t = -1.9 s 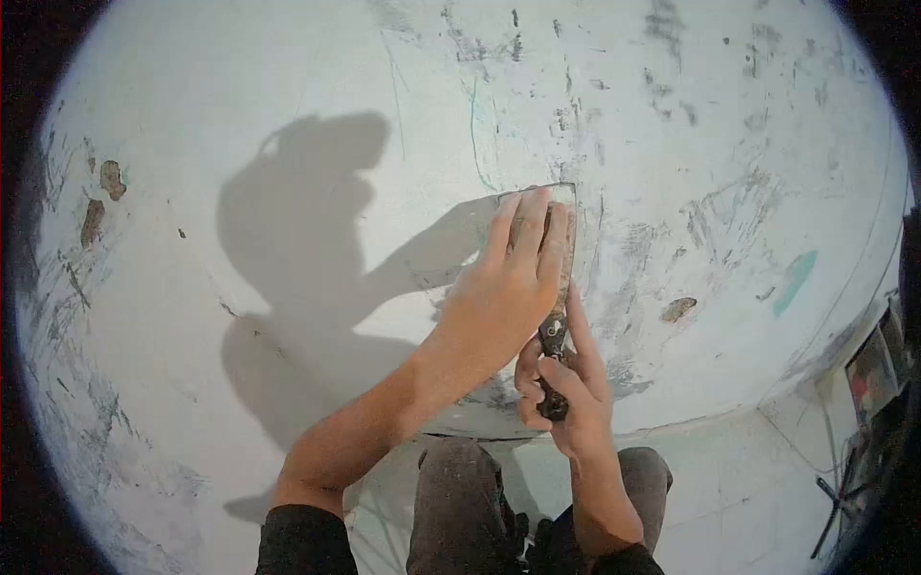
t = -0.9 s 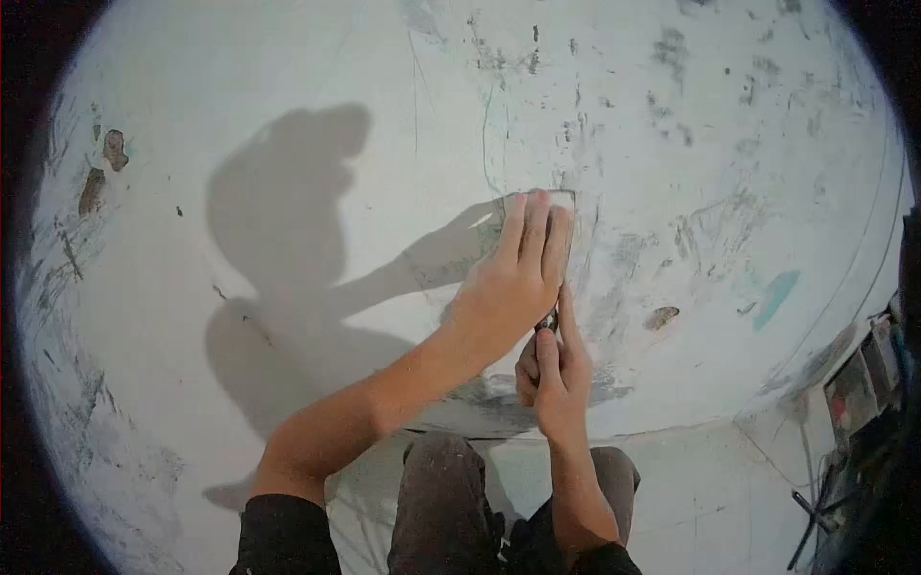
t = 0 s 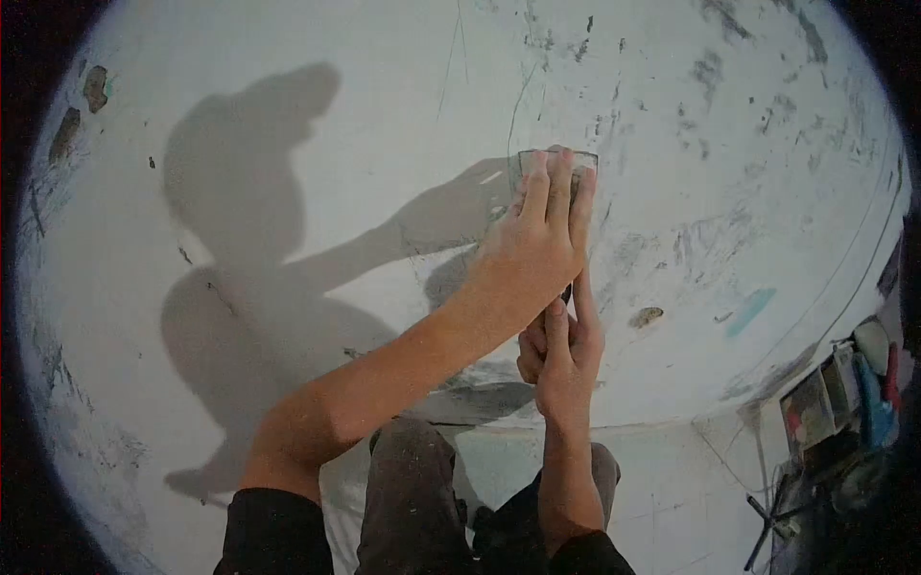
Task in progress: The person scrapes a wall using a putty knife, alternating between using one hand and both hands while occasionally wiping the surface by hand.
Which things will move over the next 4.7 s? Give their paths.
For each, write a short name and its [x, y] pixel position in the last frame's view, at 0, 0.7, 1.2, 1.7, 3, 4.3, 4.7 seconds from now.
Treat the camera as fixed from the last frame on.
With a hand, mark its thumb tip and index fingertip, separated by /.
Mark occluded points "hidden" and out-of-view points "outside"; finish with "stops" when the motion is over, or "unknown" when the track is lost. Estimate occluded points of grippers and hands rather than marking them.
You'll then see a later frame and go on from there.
metal putty knife with black handle: [560, 252] [555, 270] [546, 266] [541, 256] [554, 227] [555, 218] [551, 229]
left hand: [548, 236]/[573, 178] [543, 245]/[573, 187] [533, 238]/[568, 184] [527, 219]/[571, 166] [542, 211]/[587, 152] [548, 192]/[584, 127] [538, 207]/[580, 143]
right hand: [555, 299]/[570, 258] [553, 310]/[566, 266] [541, 311]/[555, 265] [533, 300]/[554, 254] [546, 265]/[567, 222] [550, 258]/[568, 212] [544, 281]/[563, 229]

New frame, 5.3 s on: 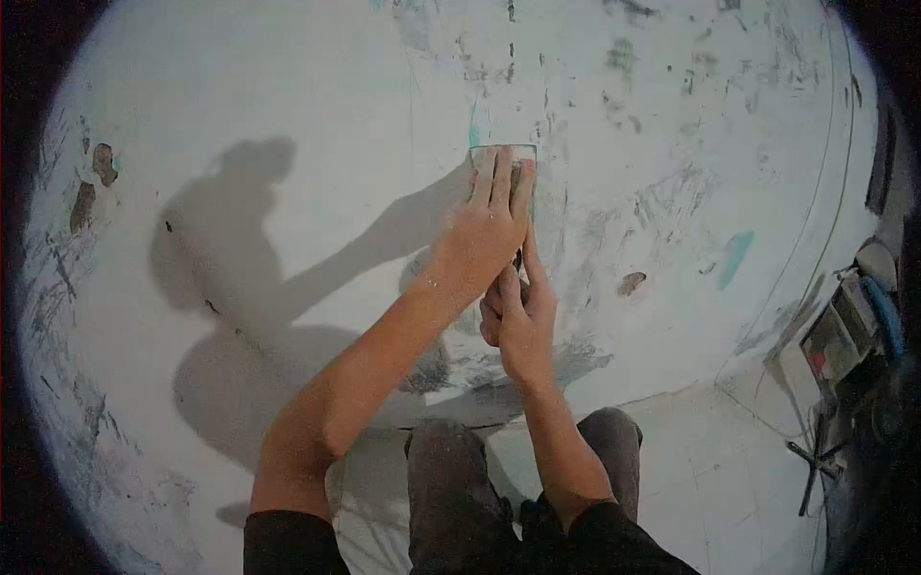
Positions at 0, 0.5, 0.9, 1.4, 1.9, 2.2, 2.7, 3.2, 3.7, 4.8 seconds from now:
metal putty knife with black handle: [508, 234] [503, 229] [503, 200] [508, 253] [515, 234] [520, 225] [531, 279] [529, 327] [560, 328] [583, 346]
left hand: [503, 215]/[527, 164] [495, 204]/[521, 155] [501, 177]/[527, 126] [498, 238]/[543, 188] [518, 223]/[543, 188] [523, 215]/[547, 178] [517, 281]/[553, 232] [494, 351]/[509, 338] [523, 361]/[539, 362] [543, 369]/[549, 373]
right hand: [504, 262]/[523, 223] [494, 262]/[515, 223] [494, 225]/[514, 189] [515, 289]/[520, 250] [515, 268]/[521, 239] [520, 259]/[528, 232] [531, 324]/[540, 290] [527, 374]/[537, 340] [554, 370]/[558, 346] [579, 390]/[571, 362]

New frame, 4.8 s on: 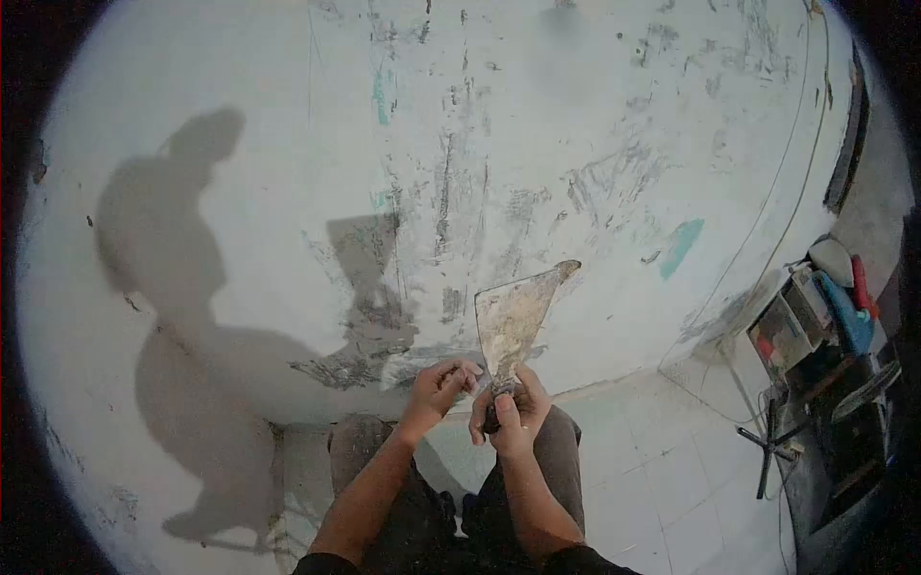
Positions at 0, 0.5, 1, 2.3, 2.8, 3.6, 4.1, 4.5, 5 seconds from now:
metal putty knife with black handle: [505, 345] [486, 319] [484, 364] [422, 194] [410, 191] [412, 200] [411, 188] [405, 180] [440, 384]
left hand: [465, 367]/[473, 370] [454, 366]/[477, 359] [476, 381]/[488, 380] [400, 235]/[435, 216] [394, 234]/[433, 223] [398, 233]/[423, 213] [386, 216]/[412, 191] [390, 199]/[409, 191] [441, 392]/[444, 411]
right hand: [501, 395]/[492, 362] [480, 371]/[498, 335] [486, 357]/[496, 344] [409, 132]/[414, 140] [390, 135]/[395, 138] [401, 133]/[405, 137] [410, 123]/[418, 125] [395, 109]/[400, 113] [479, 381]/[480, 364]

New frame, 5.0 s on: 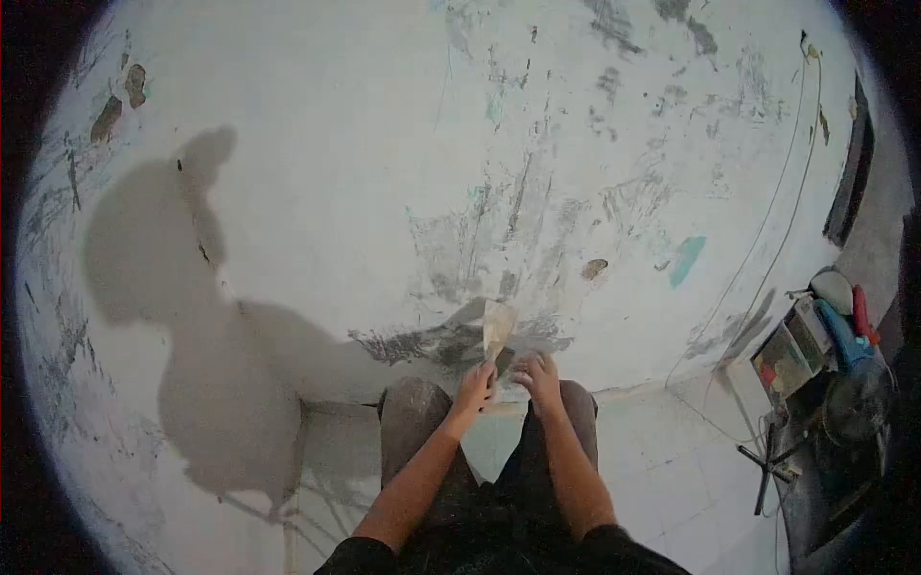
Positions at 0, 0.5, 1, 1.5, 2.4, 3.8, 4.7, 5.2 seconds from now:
metal putty knife with black handle: [494, 348] [478, 341] [498, 341] [523, 369] [532, 372] [568, 363] [546, 361] [548, 362]
left hand: [494, 354]/[494, 373] [487, 358]/[486, 370] [496, 359]/[500, 368] [534, 405]/[516, 351] [538, 414]/[542, 367] [497, 365]/[495, 374] [497, 357]/[496, 352] [457, 352]/[465, 368]
right hand: [523, 350]/[523, 339] [555, 364]/[549, 365] [517, 362]/[501, 361] [498, 368]/[497, 363] [501, 376]/[489, 375] [560, 347]/[531, 357] [530, 357]/[509, 367] [538, 354]/[512, 367]

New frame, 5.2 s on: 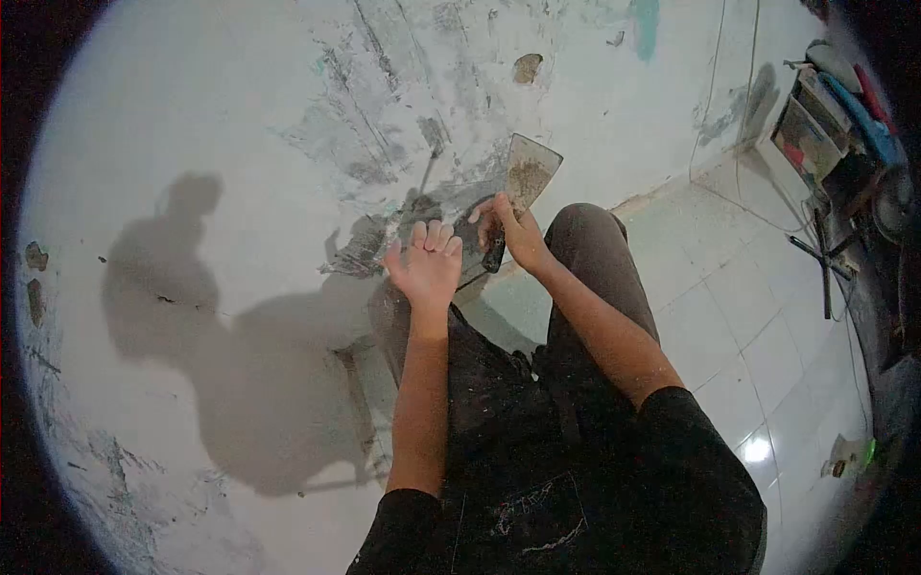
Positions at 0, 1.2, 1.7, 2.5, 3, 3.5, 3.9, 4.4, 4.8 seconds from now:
metal putty knife with black handle: [515, 198] [514, 198] [511, 198] [508, 199] [448, 201] [363, 46] [341, 32] [337, 20] [342, 38]
left hand: [394, 238]/[417, 250] [439, 241]/[427, 241] [449, 262]/[426, 255] [446, 240]/[457, 237] [427, 190]/[442, 206] [319, 56]/[311, 4] [326, 31]/outside [328, 16]/outside [327, 32]/outside
right hand: [498, 194]/[477, 222] [497, 194]/[477, 219] [495, 195]/[475, 221] [491, 199]/[475, 222] [465, 224]/[465, 181] [379, 86]/[389, 45] [349, 64]/[363, 30] [342, 44]/[353, 16] [345, 61]/[356, 32]

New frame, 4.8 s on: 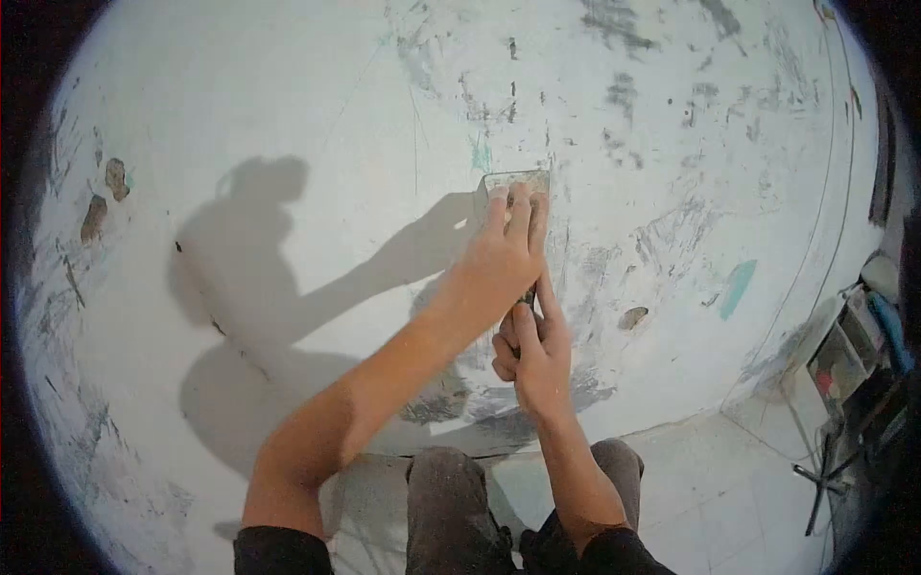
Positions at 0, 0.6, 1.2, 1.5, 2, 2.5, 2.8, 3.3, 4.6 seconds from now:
metal putty knife with black handle: [521, 264] [518, 265] [516, 265] [511, 259] [508, 258] [519, 252] [507, 247] [504, 238] [502, 207]
left hand: [507, 242]/[537, 190] [507, 241]/[536, 194] [504, 239]/[534, 192] [505, 229]/[530, 182] [506, 226]/[533, 185] [509, 250]/[531, 225] [507, 251]/[515, 222] [501, 239]/[522, 205] [505, 218]/[531, 185]
right hand: [520, 300]/[531, 259] [513, 301]/[527, 261] [512, 305]/[529, 259] [503, 298]/[520, 252] [500, 299]/[518, 254] [521, 301]/[534, 264] [505, 289]/[525, 257] [498, 271]/[511, 239] [494, 253]/[516, 218]

